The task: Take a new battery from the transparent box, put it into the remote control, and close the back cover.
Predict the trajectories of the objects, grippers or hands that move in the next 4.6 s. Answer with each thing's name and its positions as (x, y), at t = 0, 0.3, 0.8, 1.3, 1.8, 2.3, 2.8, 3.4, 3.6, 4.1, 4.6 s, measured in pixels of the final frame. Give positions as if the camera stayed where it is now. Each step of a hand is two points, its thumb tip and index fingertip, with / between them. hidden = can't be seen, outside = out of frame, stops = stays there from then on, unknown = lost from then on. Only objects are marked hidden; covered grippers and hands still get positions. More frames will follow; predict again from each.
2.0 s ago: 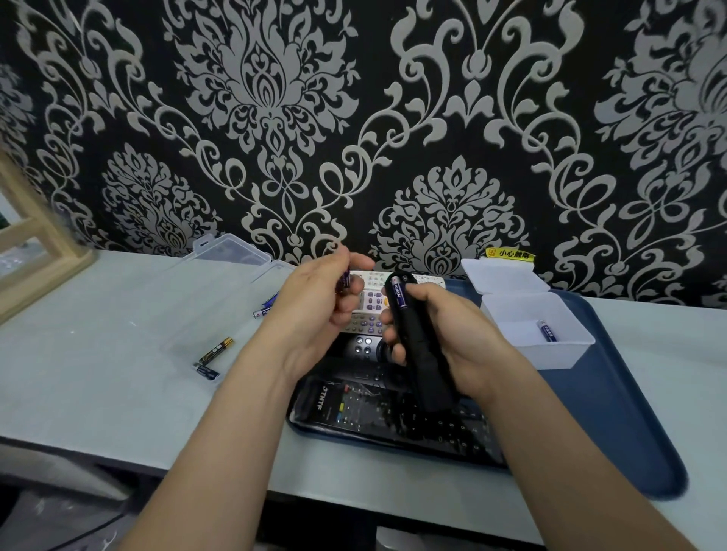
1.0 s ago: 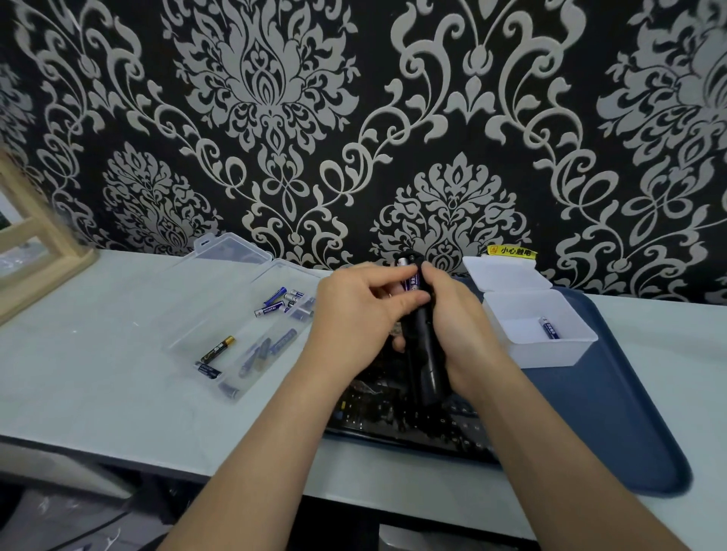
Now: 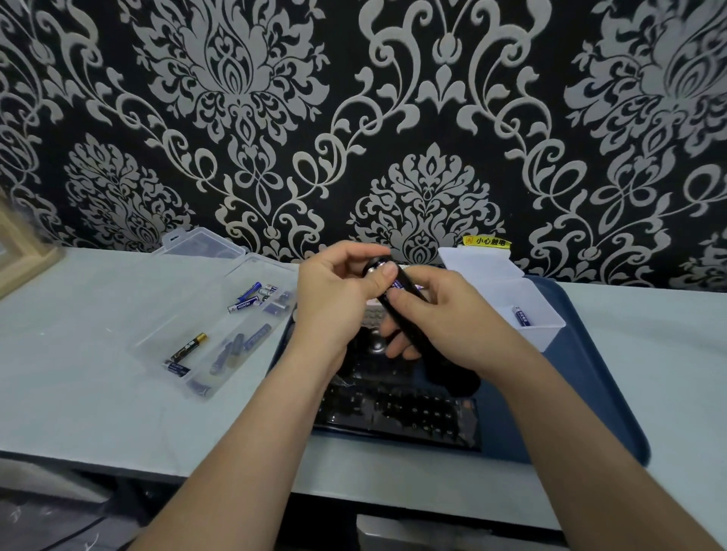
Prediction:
slim black remote control: (423, 329) (498, 325) (498, 332) (448, 324) (419, 328) (424, 324) (395, 239) (430, 261) (426, 273) (433, 279) (435, 279)
long black battery cover: hidden (446, 349) (431, 306) (394, 283) (385, 284) (376, 280) (351, 259) (427, 303) (428, 317) (438, 321) (440, 321)
purple battery: (384, 276) (458, 276) (458, 282) (419, 262) hidden hidden hidden hidden hidden hidden hidden
left hand: (392, 267)/(389, 248) (433, 330)/(425, 326) (435, 322)/(435, 308) (376, 249)/(376, 276) (381, 262)/(382, 256) (393, 287)/(382, 280) (367, 251)/(357, 244) (449, 339)/(421, 247) (462, 362)/(426, 237) (472, 360)/(432, 251) (470, 355)/(429, 258)
right hand: (385, 286)/(372, 293) (466, 288)/(456, 287) (464, 279)/(452, 297) (411, 299)/(389, 278) (407, 268)/(369, 301) (412, 280)/(378, 296) (426, 244)/(400, 232) (424, 258)/(408, 251) (420, 256)/(402, 248) (455, 231)/(418, 240) (444, 249)/(399, 255)

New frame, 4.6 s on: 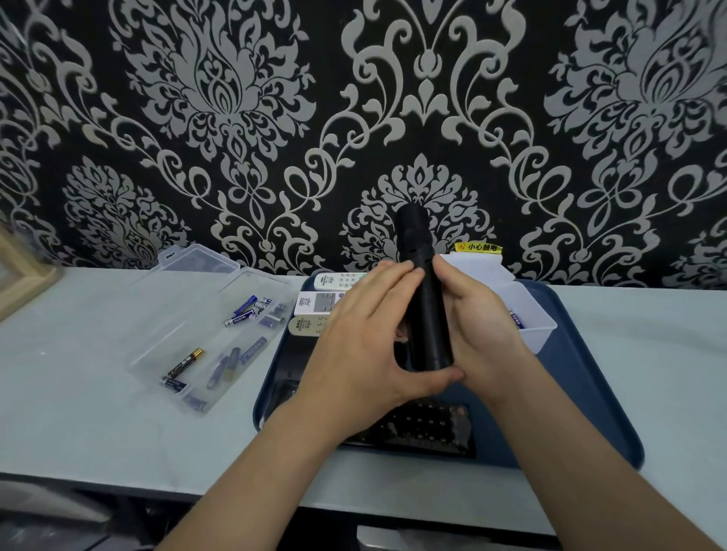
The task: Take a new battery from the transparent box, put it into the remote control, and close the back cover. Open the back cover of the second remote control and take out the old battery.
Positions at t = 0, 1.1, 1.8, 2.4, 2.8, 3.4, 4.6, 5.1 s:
slim black remote control: (423, 287) (421, 283) (394, 307) (384, 324) (523, 357) (560, 327) (554, 329) (554, 329)
long black battery cover: (428, 329) (429, 319) (411, 342) hidden hidden hidden hidden hidden
plastic-wrapped black remote control: (403, 429) (403, 429) (403, 429) (403, 429) (403, 429) (403, 429) (389, 425) (366, 395)
left hand: (458, 362)/(415, 268) (448, 351)/(416, 267) (433, 389)/(402, 245) (368, 284)/(369, 275) (439, 308)/(445, 312) (462, 325)/(450, 329) (400, 445)/(406, 399) (346, 410)/(350, 385)
right hand: (431, 258)/(388, 265) (428, 260)/(393, 265) (394, 281)/(369, 292) (379, 328)/(356, 307) (529, 380)/(515, 358) (557, 308)/(561, 316) (398, 385)/(401, 364) (391, 415)/(398, 385)

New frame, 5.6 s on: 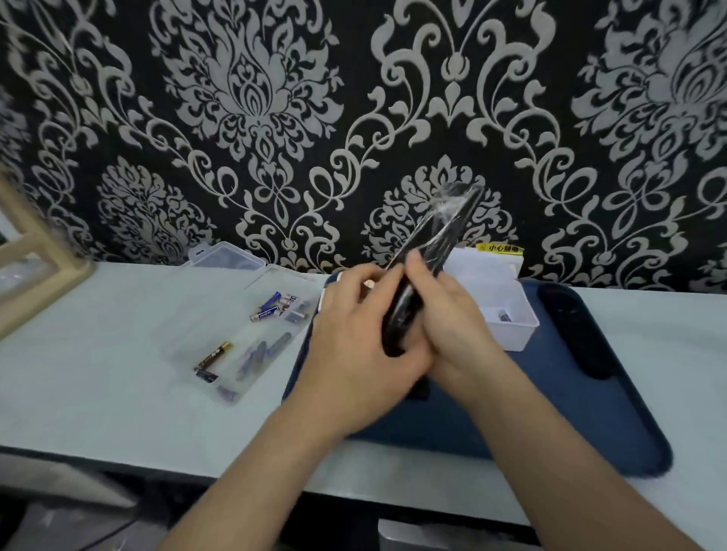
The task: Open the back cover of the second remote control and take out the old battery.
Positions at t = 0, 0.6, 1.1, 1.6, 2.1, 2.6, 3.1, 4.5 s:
plastic-wrapped black remote control: (432, 264) (414, 282) (420, 257) (438, 257) (425, 259) (507, 241) (477, 260) (420, 271)
small black battery cover: hidden (413, 319) (414, 309) (435, 319) (379, 263) (481, 364) (461, 402) (461, 402)
purple battery: hidden hidden hidden hidden (426, 297) (516, 279) (493, 305) (444, 317)
purple battery: hidden hidden hidden (417, 315) (416, 295) (504, 278) (480, 306) (432, 320)
left hand: (425, 329)/(410, 270) (399, 302)/(391, 293) (432, 347)/(416, 259) (427, 345)/(424, 263) (390, 288)/(405, 285) (460, 366)/(479, 350) (428, 282)/(433, 276) (404, 275)/(402, 261)
right hand: (406, 251)/(379, 268) (405, 268)/(395, 268) (424, 284)/(396, 270) (443, 304)/(413, 295) (423, 267)/(400, 262) (507, 247)/(467, 257) (486, 281)/(458, 271) (439, 291)/(403, 289)

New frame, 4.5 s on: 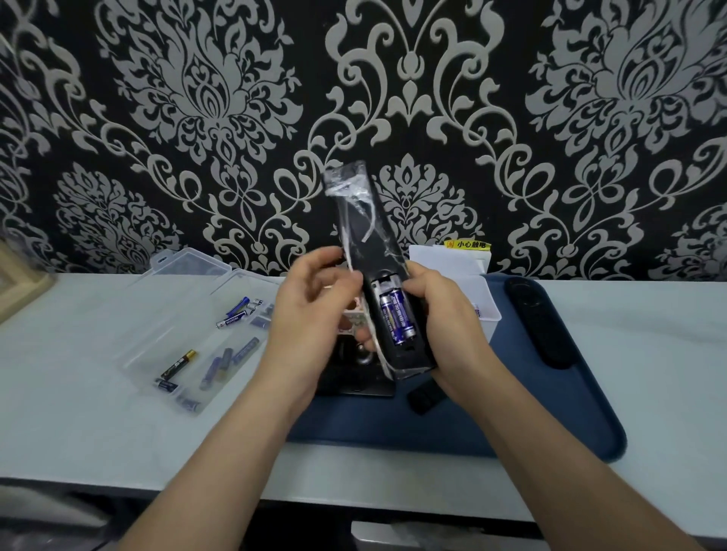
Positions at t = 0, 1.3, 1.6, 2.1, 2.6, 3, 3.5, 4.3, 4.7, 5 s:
plastic-wrapped black remote control: (378, 270) (364, 265) (370, 270) (345, 265) (355, 263) (346, 262) (353, 256) (488, 224) (443, 221) (448, 218)
purple battery: (402, 315) hidden hidden (367, 301) (371, 303) (364, 310) (351, 288) (445, 304) hidden hidden
purple battery: (391, 318) (370, 334) (371, 333) (360, 310) hidden hidden hidden (494, 268) (461, 279) (440, 294)
left hand: (361, 275)/(359, 260) (370, 280)/(367, 252) (374, 283)/(367, 253) (350, 292)/(341, 263) (374, 303)/(361, 285) (352, 285)/(352, 276) (366, 285)/(372, 262) (434, 274)/(444, 251) (443, 264)/(440, 250) (435, 281)/(431, 247)
right hand: (395, 289)/(362, 288) (365, 318)/(338, 311) (374, 348)/(346, 316) (361, 308)/(350, 274) (376, 273)/(363, 261) (366, 273)/(350, 257) (374, 274)/(351, 263) (489, 262)/(480, 230) (455, 270)/(439, 235) (439, 275)/(421, 259)

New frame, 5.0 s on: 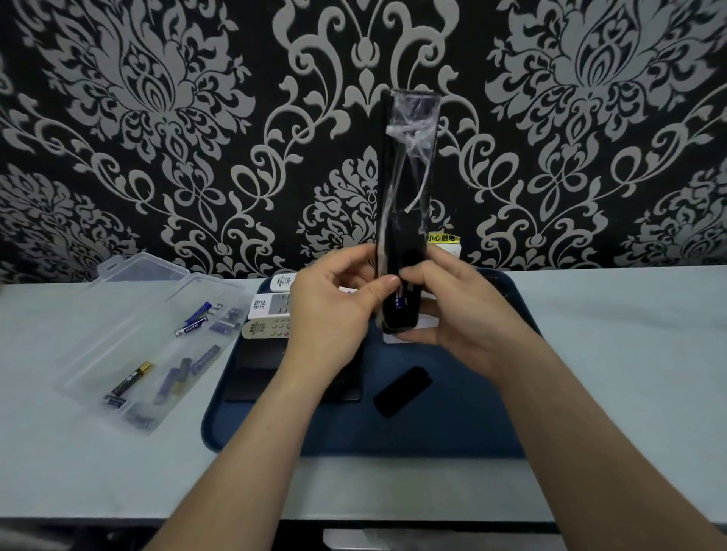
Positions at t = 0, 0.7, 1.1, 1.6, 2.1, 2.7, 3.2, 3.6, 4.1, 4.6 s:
plastic-wrapped black remote control: (406, 212) (387, 220) (393, 249) (352, 275) (350, 266) (332, 246) (354, 280) (372, 321) (372, 321) (377, 323)
purple battery: (401, 292) (394, 278) (417, 286) (406, 312) (393, 303) (372, 294) (378, 244) (383, 264) (386, 267) (400, 273)
left hand: (396, 279)/(389, 244) (383, 261)/(357, 228) (399, 293)/(408, 257) (394, 319)/(393, 292) (388, 293)/(383, 283) (377, 296)/(374, 276) (364, 276)/(346, 256) (398, 311)/(367, 297) (405, 317)/(372, 294) (412, 320)/(378, 299)
right hand: (399, 273)/(380, 256) (394, 276)/(369, 251) (418, 238)/(389, 248) (392, 266)/(372, 292) (387, 264)/(357, 275) (377, 260)/(355, 245) (392, 251)/(382, 249) (381, 243)/(354, 253) (386, 242)/(362, 252) (393, 245)/(375, 236)

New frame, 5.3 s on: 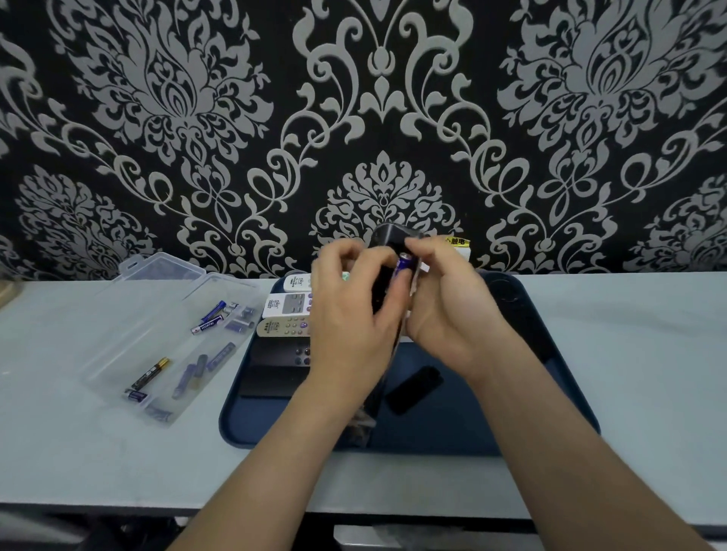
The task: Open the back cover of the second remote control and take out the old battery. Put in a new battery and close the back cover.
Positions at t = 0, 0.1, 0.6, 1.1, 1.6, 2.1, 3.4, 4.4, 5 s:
plastic-wrapped black remote control: (384, 329) (380, 334) (487, 305) (455, 287) (329, 321) (265, 307) (271, 321) (268, 284) (299, 273)
purple battery: (402, 265) (391, 254) (414, 277) (414, 285) (414, 294) (414, 303) stops
black and gold battery: (149, 374) (149, 374) (149, 374) (149, 374) hidden hidden hidden (211, 295) (283, 290)
black and gold battery: hidden hidden hidden hidden hidden hidden hidden (221, 303) (248, 289)
left hand: (403, 269)/(395, 257) (392, 258)/(391, 256) (401, 279)/(411, 261) (422, 309)/(419, 293) (223, 249)/(249, 245) (193, 364)/(201, 357) (161, 362)/(174, 350) (217, 282)/(233, 268) (255, 291)/(271, 278)
right hand: (397, 249)/(368, 249) (398, 249)/(376, 252) (543, 229)/(531, 232) (501, 242)/(496, 239) (339, 334)/(314, 316) (261, 322)/(256, 289) (278, 327)/(263, 309) (269, 294)/(243, 290) (300, 279)/(282, 288)

